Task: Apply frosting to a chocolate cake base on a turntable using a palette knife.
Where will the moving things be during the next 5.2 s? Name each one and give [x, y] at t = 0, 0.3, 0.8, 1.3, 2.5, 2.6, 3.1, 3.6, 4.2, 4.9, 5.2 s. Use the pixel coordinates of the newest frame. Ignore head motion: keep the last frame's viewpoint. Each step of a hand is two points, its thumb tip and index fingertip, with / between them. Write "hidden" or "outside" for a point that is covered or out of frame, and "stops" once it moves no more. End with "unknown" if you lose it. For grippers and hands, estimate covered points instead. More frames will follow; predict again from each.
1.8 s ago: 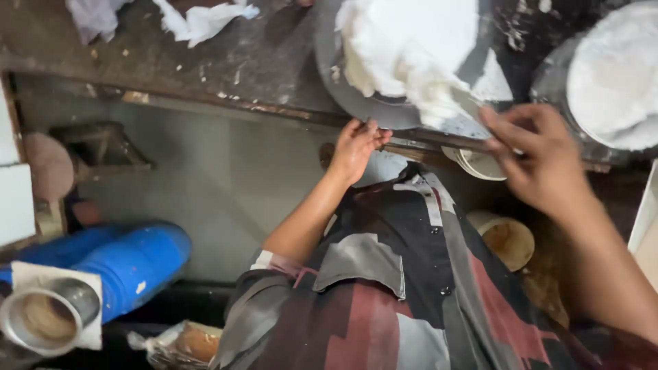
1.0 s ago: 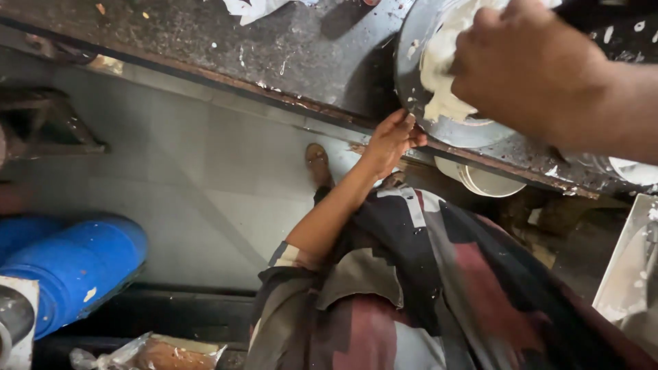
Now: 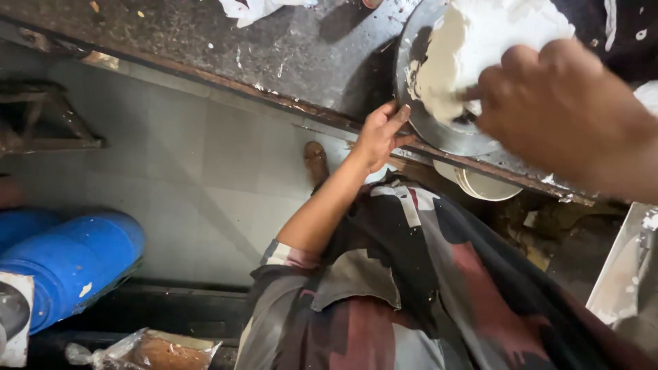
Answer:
palette knife with black handle: [468, 95] [474, 62] [465, 72] [462, 91] [644, 157] [654, 161] [600, 193] [571, 151] [490, 100] [447, 81] [454, 109]
round grey metal turntable: [478, 72] [480, 73] [478, 60] [483, 71] [468, 68] [468, 68] [468, 68] [472, 82] [467, 84] [469, 92] [469, 92]
white frosted round cake: [493, 53] [493, 54] [488, 46] [494, 56] [503, 59] [503, 59] [503, 59] [498, 70] [486, 72] [476, 74] [483, 73]
left hand: [406, 109]/[415, 103] [409, 109]/[415, 102] [422, 130]/[428, 124] [415, 113]/[423, 105] [517, 176]/[517, 152] [557, 172]/[537, 148] [566, 136]/[541, 119] [415, 159]/[414, 147] [398, 142]/[405, 132] [404, 130]/[412, 127] [401, 130]/[408, 123]
right hand: [526, 120]/[527, 110] [514, 102]/[512, 88] [538, 44]/[511, 35] [507, 91]/[496, 86] unknown

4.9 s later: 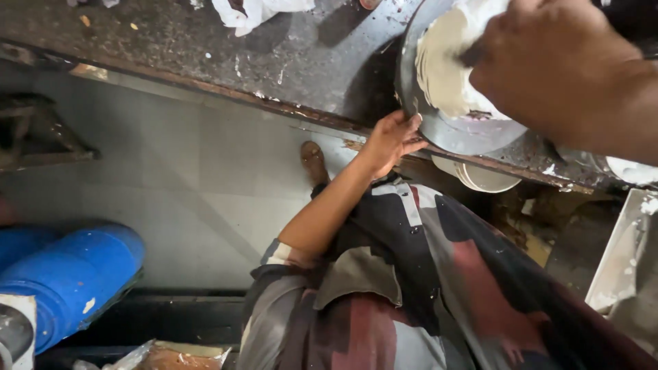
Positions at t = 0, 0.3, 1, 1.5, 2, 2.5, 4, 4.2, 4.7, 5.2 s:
palette knife with black handle: [470, 54] [475, 83] [467, 59] [462, 43] hidden hidden [585, 91] [516, 119] [425, 96] [421, 107]
round grey metal turntable: [481, 72] [481, 72] [481, 72] [475, 76] [470, 75] [446, 51] [440, 78] [449, 82] [455, 88] [455, 84]
white frosted round cake: [489, 53] [496, 52] [490, 64] [486, 64] [483, 61] [462, 39] [453, 67] [464, 69] [469, 75] [470, 70]
left hand: [415, 115]/[423, 112] [413, 115]/[419, 108] [425, 130]/[431, 125] [418, 125]/[423, 120] [409, 117]/[415, 111] [451, 143]/[452, 124] [382, 142]/[381, 140] [388, 141]/[392, 136] [392, 135]/[397, 128] [400, 147]/[407, 143]
right hand: [516, 88]/[492, 72] [531, 105]/[520, 95] [509, 72]/[504, 69] [504, 70]/[494, 63] [518, 70]/[519, 63] unknown

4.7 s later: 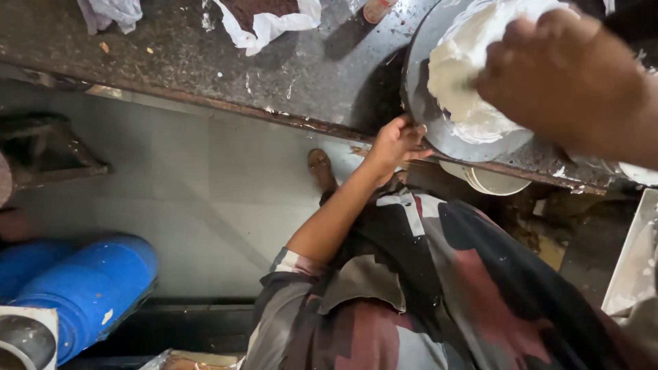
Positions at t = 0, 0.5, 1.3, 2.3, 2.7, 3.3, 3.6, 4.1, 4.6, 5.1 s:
palette knife with black handle: [471, 82] [463, 94] [457, 83] [449, 79] [457, 106] [448, 76] [452, 66] [452, 69] [452, 75] [459, 115]
round grey metal turntable: [487, 77] [487, 74] [473, 77] [464, 76] [471, 82] [468, 72] [471, 77] [470, 81] [467, 79] [462, 81]
white frosted round cake: [502, 64] [502, 59] [489, 62] [478, 64] [491, 68] [479, 59] [484, 64] [484, 67] stops
left hand: [422, 127]/[426, 121] [431, 139]/[436, 136] [414, 119]/[420, 116] [410, 116]/[417, 113] [414, 126]/[417, 115] [417, 126]/[420, 117] [425, 137]/[427, 126] [418, 130]/[421, 121] [418, 135]/[421, 125] [395, 98]/[396, 85]
right hand: [529, 110]/[525, 100] [507, 87]/[491, 76] [509, 94]/[507, 89] [509, 103]/[503, 96] [509, 105]/[510, 98] [505, 107]/[504, 101] [514, 103]/[495, 93] [487, 103]/[498, 94] [502, 99]/[505, 98] [511, 133]/[510, 122]

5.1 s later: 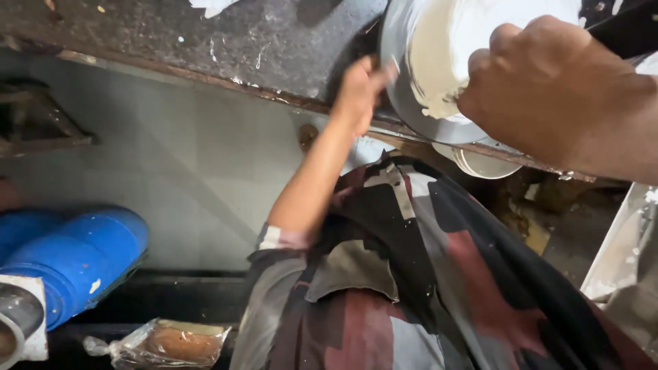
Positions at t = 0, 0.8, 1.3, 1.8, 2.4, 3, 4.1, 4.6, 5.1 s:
palette knife with black handle: [458, 97] [459, 99] [456, 106] outside outside [614, 180] [462, 88] [496, 53] [481, 34]
round grey metal turntable: [466, 60] [470, 51] [457, 58] [528, 50] [528, 50] [528, 50] [432, 25] [400, 25] [396, 20]
white frosted round cake: [488, 46] [491, 38] [477, 44] [558, 45] [558, 45] [558, 45] [453, 13] [417, 9] [414, 3]
left hand: [394, 76]/[396, 62] [396, 90]/[408, 78] [332, 34]/[374, 30] [418, 82]/[404, 53] [546, 108]/[526, 107] [543, 114]/[527, 111] [338, 83]/[337, 77] [308, 78]/[304, 60] [328, 99]/[332, 89]
right hand: [513, 119]/[513, 106] [518, 100]/[529, 99] [493, 91]/[508, 91] outside outside [623, 183]/[604, 183] [475, 118]/[477, 94] [491, 95]/[495, 71] [477, 90]/[478, 67]

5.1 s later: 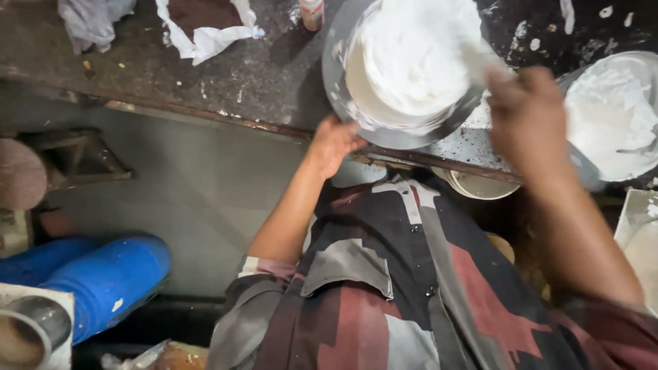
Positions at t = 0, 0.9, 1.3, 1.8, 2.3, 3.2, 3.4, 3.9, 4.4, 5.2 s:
palette knife with black handle: [485, 67] [496, 77] [492, 108] [484, 85] [461, 108] [476, 92] [478, 95] [467, 101] [500, 61] [474, 82]
left hand: [359, 133]/[362, 124] [353, 124]/[351, 122] [334, 109]/[336, 102] [357, 133]/[356, 127] outside [358, 118]/[348, 119] [376, 148]/[378, 142] [352, 114]/[357, 112] [351, 116]/[346, 107] [363, 129]/[362, 118]
right hand: [490, 113]/[487, 94] [497, 121]/[495, 102] [494, 146]/[489, 119] [488, 128]/[484, 104] [487, 135]/[478, 116] [498, 118]/[491, 102] [497, 118]/[490, 99] [485, 128]/[481, 106] [501, 97]/[498, 86] [482, 119]/[479, 95]

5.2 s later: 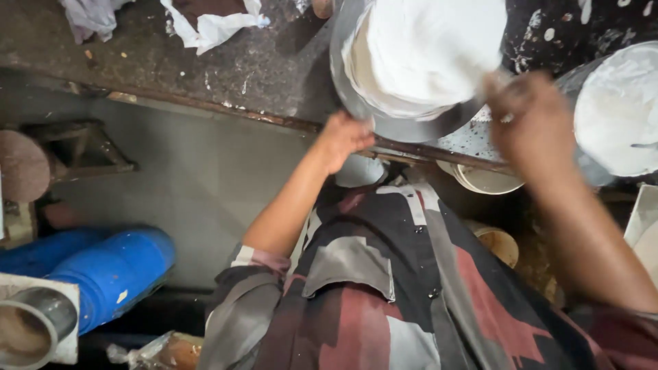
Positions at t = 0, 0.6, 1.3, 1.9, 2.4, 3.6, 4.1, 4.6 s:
palette knife with black handle: [485, 74] [487, 83] [488, 82] [485, 83] [484, 83] [451, 126] [377, 112] [382, 114]
left hand: [367, 122]/[365, 109] [370, 113]/[374, 117] [380, 128]/[382, 121] [382, 143]/[386, 137] [375, 127]/[381, 117] [369, 133]/[372, 119] [384, 128]/[394, 122] [278, 84]/[334, 60]
right hand: [491, 113]/[490, 88] [511, 112]/[507, 91] [510, 107]/[501, 95] [507, 111]/[502, 90] [504, 116]/[501, 89] [492, 146]/[477, 117] [419, 101]/[426, 99] [419, 105]/[430, 106]

